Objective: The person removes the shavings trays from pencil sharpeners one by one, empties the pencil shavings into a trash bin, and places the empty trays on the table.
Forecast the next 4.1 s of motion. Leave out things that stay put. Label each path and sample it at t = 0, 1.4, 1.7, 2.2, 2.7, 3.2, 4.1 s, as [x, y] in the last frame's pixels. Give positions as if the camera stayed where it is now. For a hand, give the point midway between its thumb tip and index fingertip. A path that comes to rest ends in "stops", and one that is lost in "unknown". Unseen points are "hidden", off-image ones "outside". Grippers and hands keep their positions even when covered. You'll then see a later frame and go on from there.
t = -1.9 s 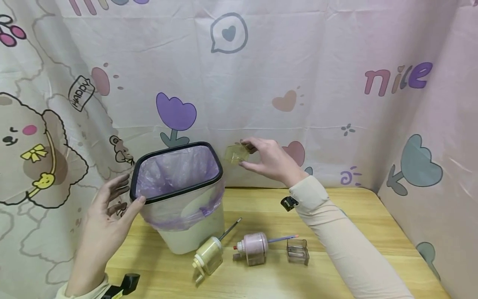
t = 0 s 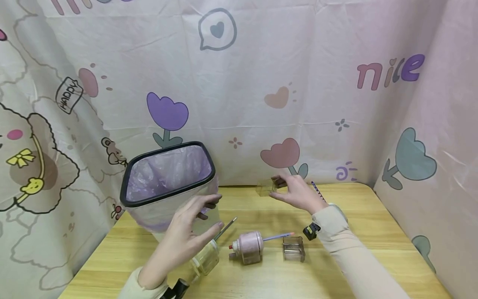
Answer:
clear yellow shavings tray: [267, 188] [272, 204] [273, 207] [273, 210] [274, 212] stops
left hand: [216, 213] [240, 220] [241, 222] [242, 225] stops
right hand: [267, 187] [273, 206] [274, 208] [274, 212] [274, 215] [275, 217] [277, 211]

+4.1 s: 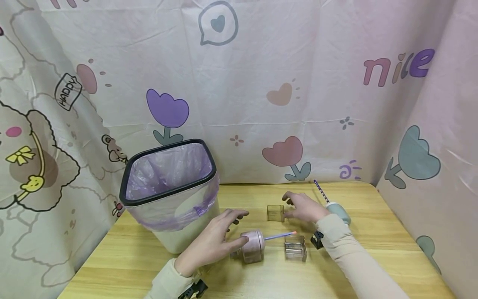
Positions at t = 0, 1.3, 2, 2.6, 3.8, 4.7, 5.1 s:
green pencil sharpener with blue pencil: [339, 214] [339, 214] [336, 219] [336, 219] [342, 223] [327, 220] [318, 224]
clear gray-green shavings tray: hidden hidden hidden hidden [327, 224] [308, 222] [299, 226]
left hand: [244, 228] [249, 236] [256, 249] [259, 254] [257, 245] [273, 228] [280, 226]
right hand: [279, 210] [314, 207] [327, 213] [334, 216] [343, 221] [325, 218] [317, 219]

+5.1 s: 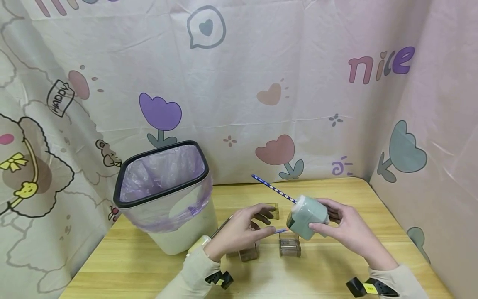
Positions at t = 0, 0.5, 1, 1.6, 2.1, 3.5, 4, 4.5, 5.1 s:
green pencil sharpener with blue pencil: [308, 217] [300, 220] [295, 222] [294, 226] [291, 226] [287, 223] [287, 223] [297, 220] [307, 212]
clear gray-green shavings tray: [291, 221] [282, 225] [279, 228] [278, 233] [275, 234] [270, 230] [271, 230] [273, 226] [267, 223]
left hand: [273, 222] [278, 224] [279, 227] [279, 235] [276, 235] [271, 232] [271, 231] [265, 227] [257, 224]
right hand: [308, 214] [298, 217] [295, 219] [292, 225] [290, 226] [285, 223] [285, 222] [295, 219] [307, 211]

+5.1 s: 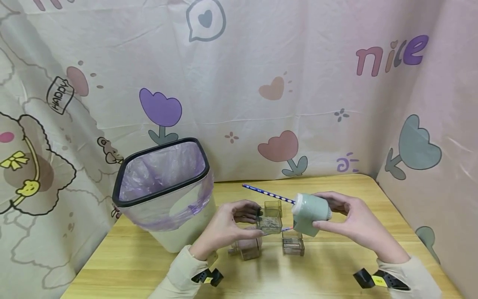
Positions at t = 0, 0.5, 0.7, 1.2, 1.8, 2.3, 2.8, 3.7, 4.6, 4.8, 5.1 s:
green pencil sharpener with blue pencil: [311, 213] [320, 209] [322, 207] [329, 207] [338, 209] [341, 210] [340, 211] [338, 216] stops
clear gray-green shavings tray: [269, 223] [265, 220] [263, 219] [258, 215] [251, 213] [248, 212] [245, 211] [222, 203] [184, 189] [178, 185] [173, 180]
left hand: [259, 223] [255, 222] [252, 221] [247, 219] [240, 216] [236, 215] [233, 215] [208, 209] [168, 194] [162, 190] [157, 185]
right hand: [310, 211] [320, 206] [323, 204] [331, 206] [338, 208] [343, 209] [343, 210] [335, 191] [302, 176] [285, 171] [263, 169]

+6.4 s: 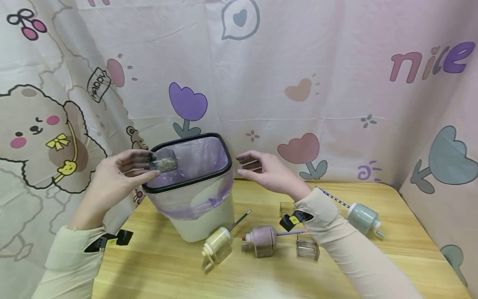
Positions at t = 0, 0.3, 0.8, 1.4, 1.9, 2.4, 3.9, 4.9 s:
clear gray-green shavings tray: [163, 161] [162, 160] [164, 162] [171, 163] [172, 163] [171, 163] [172, 155] [171, 155]
left hand: [147, 163] [147, 162] [153, 163] [158, 163] [161, 163] [161, 164] [163, 159] [160, 156]
right hand: [232, 166] [227, 165] [223, 165] [223, 164] [224, 164] [223, 165] [223, 167] [266, 169]

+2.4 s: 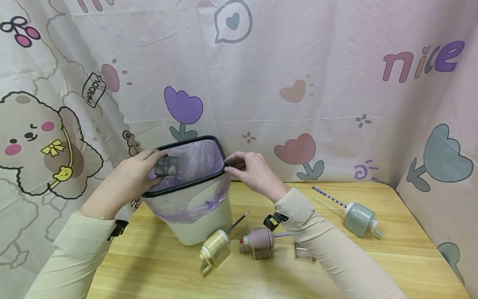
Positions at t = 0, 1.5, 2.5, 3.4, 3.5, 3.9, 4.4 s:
clear gray-green shavings tray: [167, 166] [167, 158] [166, 158] [232, 174] [239, 177] [267, 192] [300, 209]
left hand: [157, 167] [158, 162] [155, 160] [221, 177] [230, 180] [259, 194] [293, 213]
right hand: [219, 167] [218, 169] [261, 170] [300, 175] [304, 175] [319, 180] [332, 184]

